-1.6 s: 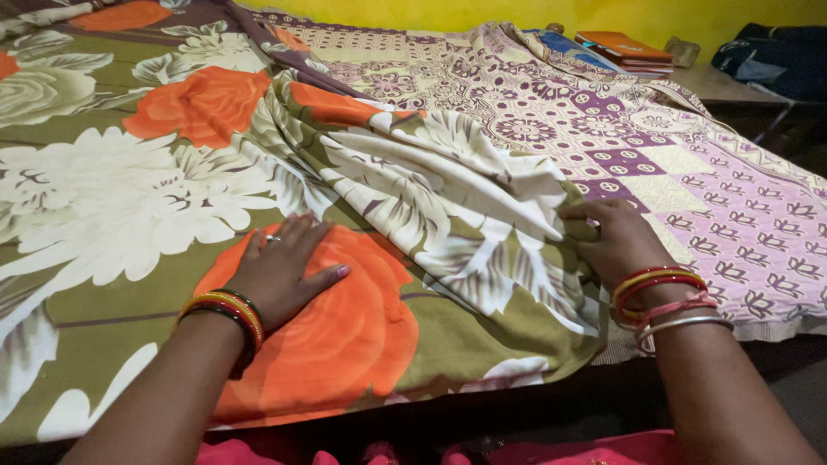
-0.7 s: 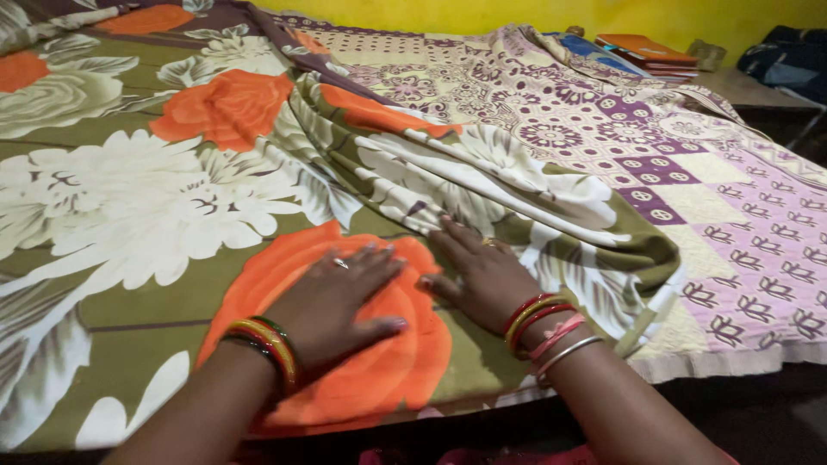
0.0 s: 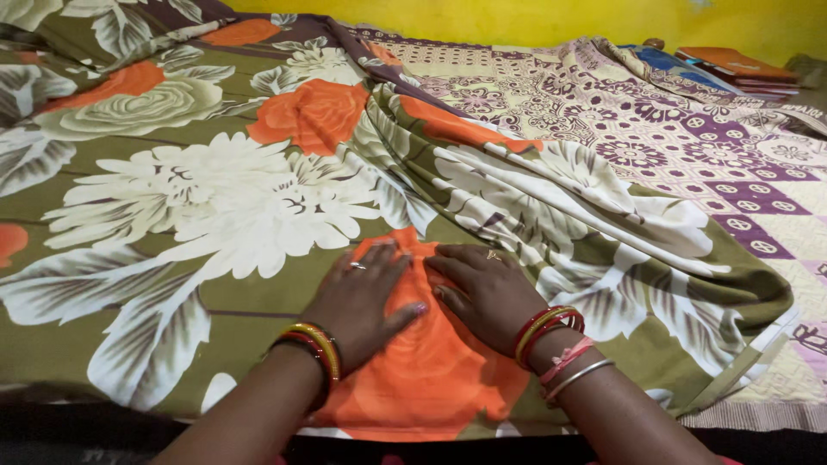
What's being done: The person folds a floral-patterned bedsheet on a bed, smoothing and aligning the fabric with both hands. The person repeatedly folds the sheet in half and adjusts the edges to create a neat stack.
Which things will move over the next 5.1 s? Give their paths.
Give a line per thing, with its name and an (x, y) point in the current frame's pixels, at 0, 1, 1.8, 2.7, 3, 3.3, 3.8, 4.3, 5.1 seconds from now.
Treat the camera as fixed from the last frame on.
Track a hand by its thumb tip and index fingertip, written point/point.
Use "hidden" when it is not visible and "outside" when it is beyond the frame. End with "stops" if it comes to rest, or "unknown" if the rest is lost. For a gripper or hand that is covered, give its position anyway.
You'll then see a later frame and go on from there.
olive floral bedsheet with orange and white flowers: (310, 213) (216, 211) (207, 216) (241, 229) (238, 233) (224, 232) (179, 236) (186, 229) (186, 231)
left hand: (420, 309)/(404, 255) (207, 395)/(229, 291) (202, 383)/(232, 291) (200, 379)/(232, 300) (207, 383)/(237, 303) (78, 381)/(146, 279) (84, 375)/(115, 284) (89, 360)/(108, 289) (91, 362)/(111, 275)
right hand: (439, 294)/(433, 263) (245, 378)/(252, 286) (226, 385)/(237, 281) (220, 377)/(223, 276) (218, 378)/(219, 279) (198, 381)/(210, 285) (205, 376)/(212, 284) (68, 372)/(49, 253) (228, 370)/(203, 281)

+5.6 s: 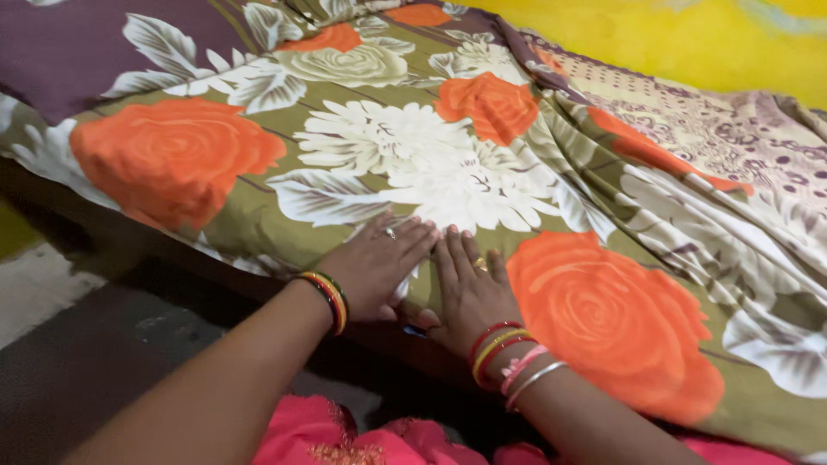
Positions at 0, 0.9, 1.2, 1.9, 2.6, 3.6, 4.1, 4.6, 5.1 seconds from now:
olive floral bedsheet with orange and white flowers: (433, 187) (522, 194) (609, 212) outside outside outside outside outside outside
left hand: (388, 314)/(435, 237) (426, 318)/(454, 220) (457, 336)/(477, 226) outside outside outside outside outside outside
right hand: (427, 324)/(442, 236) (481, 334)/(494, 244) (623, 398)/(639, 293) outside outside outside outside outside outside

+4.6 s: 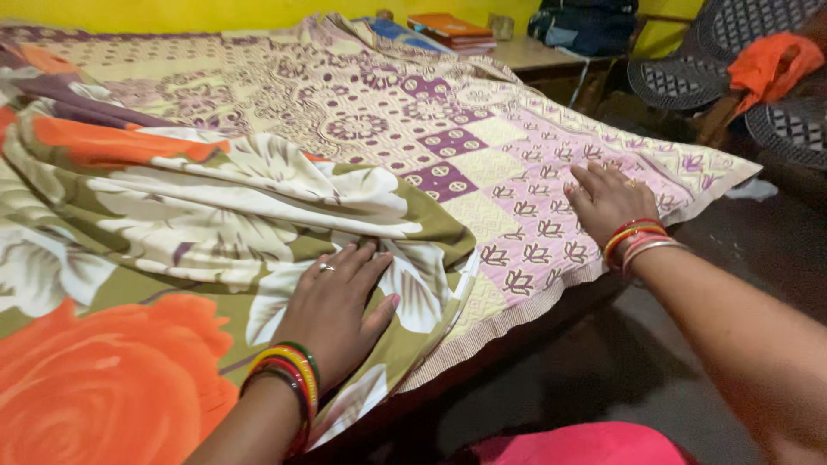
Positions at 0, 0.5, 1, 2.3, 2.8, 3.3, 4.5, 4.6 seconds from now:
olive floral bedsheet with orange and white flowers: (194, 258) (65, 274) (54, 258) (65, 253) (106, 252) (139, 246) (110, 190) (135, 204)
left hand: (393, 300)/(383, 254) (383, 301)/(375, 259) (370, 303)/(374, 266) (378, 298)/(379, 270) (372, 300)/(372, 272) (374, 306)/(371, 268) (440, 198)/(435, 202) (394, 196)/(388, 190)
right hand: (571, 196)/(578, 171) (416, 250)/(428, 200) (455, 224)/(457, 228) (512, 191)/(490, 192) (516, 171)/(508, 166) (490, 220)/(497, 231) (462, 190)/(454, 201) (460, 191)/(459, 208)

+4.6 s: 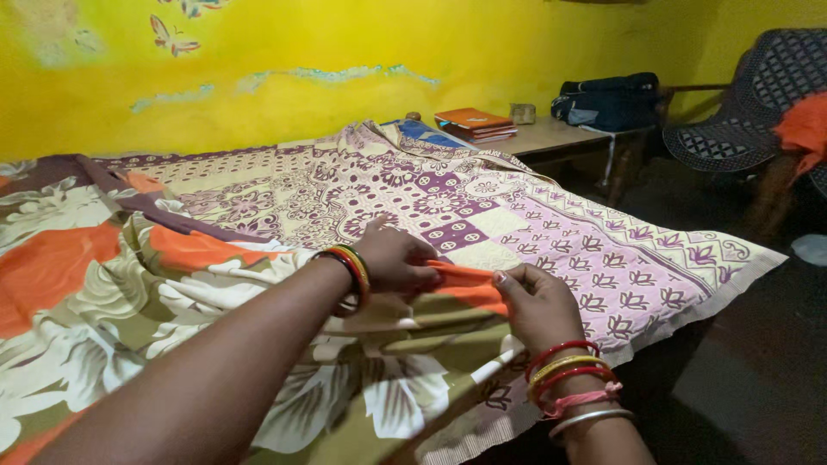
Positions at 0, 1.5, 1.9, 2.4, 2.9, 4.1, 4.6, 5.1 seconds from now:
olive floral bedsheet with orange and white flowers: (226, 323) (261, 307) (367, 306) (448, 312) (430, 311) (392, 323) (387, 312) (367, 338)
left hand: (435, 281)/(430, 273) (510, 227)/(513, 220) (443, 212)/(433, 201) (546, 165)/(559, 151) (610, 292)/(666, 277) (554, 237)/(559, 214) (415, 239)/(418, 224) (576, 232)/(588, 206)
right hand: (497, 275)/(497, 292) (498, 286)/(519, 251) (574, 261)/(565, 247) (653, 271)/(637, 253) (633, 291)/(624, 276) (574, 285)/(603, 230) (586, 273)/(576, 260) (562, 277)/(574, 239)

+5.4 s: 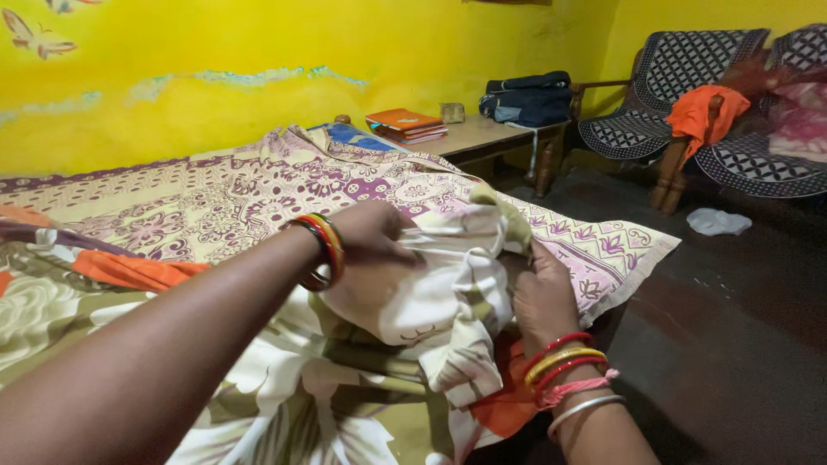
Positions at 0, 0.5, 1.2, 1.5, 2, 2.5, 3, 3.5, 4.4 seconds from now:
olive floral bedsheet with orange and white flowers: (284, 349) (303, 335) (461, 305) (486, 290) (500, 298) (499, 295) (514, 297) (436, 311) (200, 343)
left hand: (416, 267)/(413, 252) (375, 171)/(380, 127) (437, 157)/(431, 159) (507, 164)/(521, 135) (525, 208)/(523, 164) (539, 214)/(536, 154) (536, 210)/(536, 170) (413, 303)/(419, 263) (175, 379)/(168, 317)
right hand: (505, 252)/(501, 232) (521, 239)/(516, 224) (734, 279)/(716, 254) (764, 302)/(779, 281) (784, 304)/(776, 267) (770, 305)/(798, 287) (638, 289)/(661, 257) (516, 311)/(549, 264) (518, 275)/(535, 255)

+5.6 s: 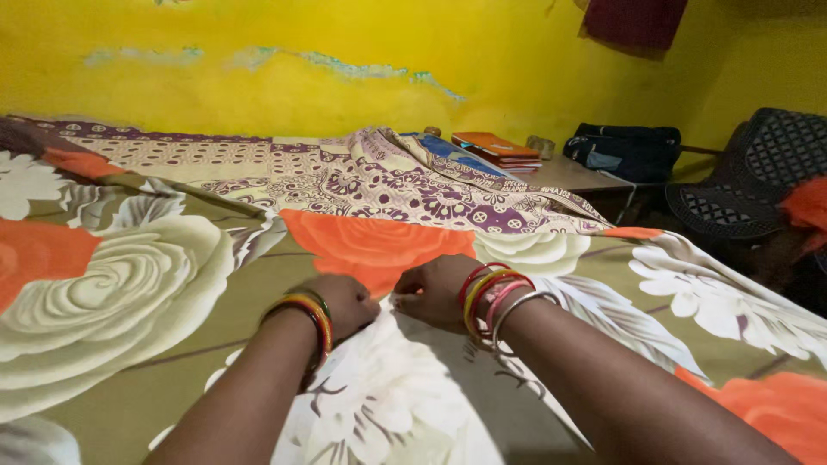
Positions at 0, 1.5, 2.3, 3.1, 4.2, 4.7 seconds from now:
olive floral bedsheet with orange and white flowers: (375, 329) (345, 327) (355, 337) (380, 324) (337, 311) (348, 320)
left hand: (371, 305)/(359, 317) (371, 199)/(382, 200) (375, 211)/(384, 214) (391, 225)/(386, 213) (336, 231)/(327, 201) (355, 261)/(352, 217)
right hand: (400, 304)/(404, 296) (420, 318)/(416, 301) (422, 257)/(402, 249) (421, 271)/(407, 201) (431, 246)/(420, 221) (473, 218)/(484, 163)

